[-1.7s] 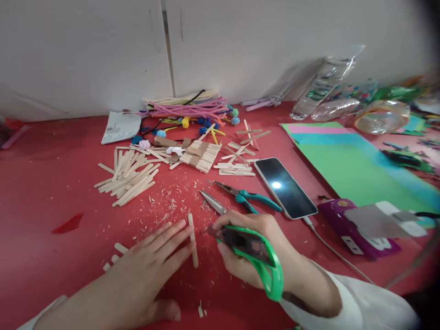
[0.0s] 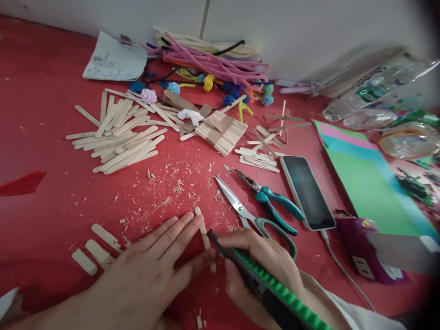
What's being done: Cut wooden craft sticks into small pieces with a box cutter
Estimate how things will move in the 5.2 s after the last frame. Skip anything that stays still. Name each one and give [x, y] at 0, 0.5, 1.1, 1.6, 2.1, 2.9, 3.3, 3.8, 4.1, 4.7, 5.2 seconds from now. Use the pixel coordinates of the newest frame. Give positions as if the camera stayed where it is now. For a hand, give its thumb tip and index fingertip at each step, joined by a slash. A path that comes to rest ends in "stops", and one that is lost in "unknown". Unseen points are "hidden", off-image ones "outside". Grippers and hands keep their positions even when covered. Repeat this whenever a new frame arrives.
green and black box cutter: [265, 282] [257, 285] [269, 295] [264, 288] [263, 288] [263, 288] [258, 289] [268, 294] [269, 293] [264, 291] [270, 299]
left hand: [174, 305]/[206, 255] [182, 298]/[209, 252] outside/[214, 253] outside/[210, 252] outside/[209, 251] outside/[209, 253] [189, 310]/[206, 256] outside/[212, 252] outside/[212, 253] [194, 329]/[213, 251] [184, 329]/[213, 253]
right hand: [231, 257]/[219, 249] [227, 259]/[214, 253] [239, 267]/[226, 262] [233, 258]/[220, 253] [233, 259]/[220, 254] [232, 260]/[217, 256] [224, 262]/[212, 260] [236, 264]/[221, 262] [239, 268]/[224, 268] [231, 261]/[219, 262] [229, 264]/[218, 266]

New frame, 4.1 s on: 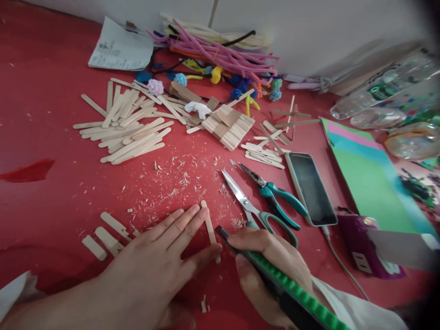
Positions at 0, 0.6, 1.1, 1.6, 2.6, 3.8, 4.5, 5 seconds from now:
green and black box cutter: [276, 280] [271, 277] [276, 285] [278, 283] [270, 290] [274, 287] [294, 299] [282, 296]
left hand: [202, 318]/[217, 244] [199, 313]/[217, 241] [188, 313]/[217, 244] [191, 318]/[215, 248] [205, 319]/[217, 246] [197, 318]/[218, 251] [202, 321]/[220, 251] [203, 322]/[219, 253]
right hand: [245, 256]/[233, 256] [237, 250]/[227, 251] [236, 253]/[225, 254] [236, 249]/[227, 248] [227, 252]/[217, 251] [232, 254]/[224, 253] [242, 257]/[233, 259] [233, 255]/[227, 253]

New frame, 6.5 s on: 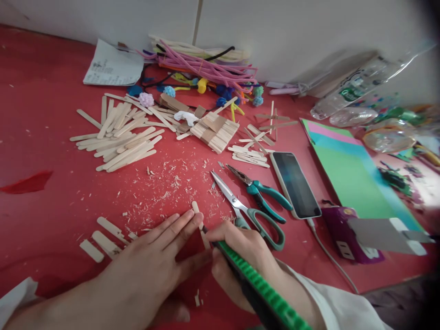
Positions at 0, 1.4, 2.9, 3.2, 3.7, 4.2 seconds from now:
green and black box cutter: [251, 282] [249, 276] [258, 280] [248, 305] [259, 298] [267, 286]
right hand: [220, 251]/[209, 251] [227, 249]/[212, 247] [215, 239]/[209, 245] [220, 261]/[209, 258] [227, 257]/[213, 258] [219, 242]/[210, 247]

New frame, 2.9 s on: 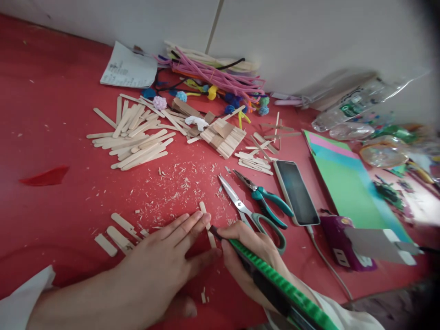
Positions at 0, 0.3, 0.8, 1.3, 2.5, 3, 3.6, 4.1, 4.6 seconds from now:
green and black box cutter: [268, 279] [258, 301] [271, 294] [277, 284] [263, 293] [238, 297] [259, 279] [268, 278] [269, 281]
left hand: [190, 306]/[214, 254] [191, 306]/[217, 252] [193, 301]/[220, 254] [192, 303]/[217, 257] [194, 305]/[220, 254] [195, 300]/[216, 252] [191, 301]/[223, 249] stops
right hand: [226, 239]/[221, 244] [231, 259]/[221, 256] [238, 256]/[227, 256] [230, 242]/[222, 246] [235, 257]/[223, 254] [229, 273]/[213, 264] [238, 256]/[227, 249] stops

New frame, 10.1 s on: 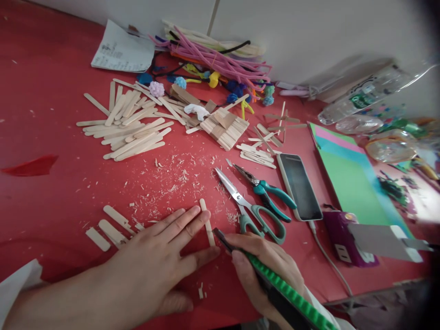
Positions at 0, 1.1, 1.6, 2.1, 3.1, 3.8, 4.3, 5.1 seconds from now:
green and black box cutter: [272, 282] [264, 286] [270, 288] [265, 284] [255, 280] [266, 290] [268, 281] [266, 291]
left hand: [183, 300]/[219, 247] [200, 304]/[221, 252] [203, 302]/[221, 251] [202, 303]/[220, 250] [202, 299]/[222, 249] [201, 303]/[222, 249] [202, 299]/[221, 248] [199, 305]/[221, 250]
right hand: [238, 250]/[228, 244] [238, 253]/[226, 247] [251, 262]/[237, 257] [240, 256]/[228, 249] [235, 249]/[221, 245] [240, 256]/[224, 253] [236, 249]/[221, 250] [243, 258]/[228, 254]

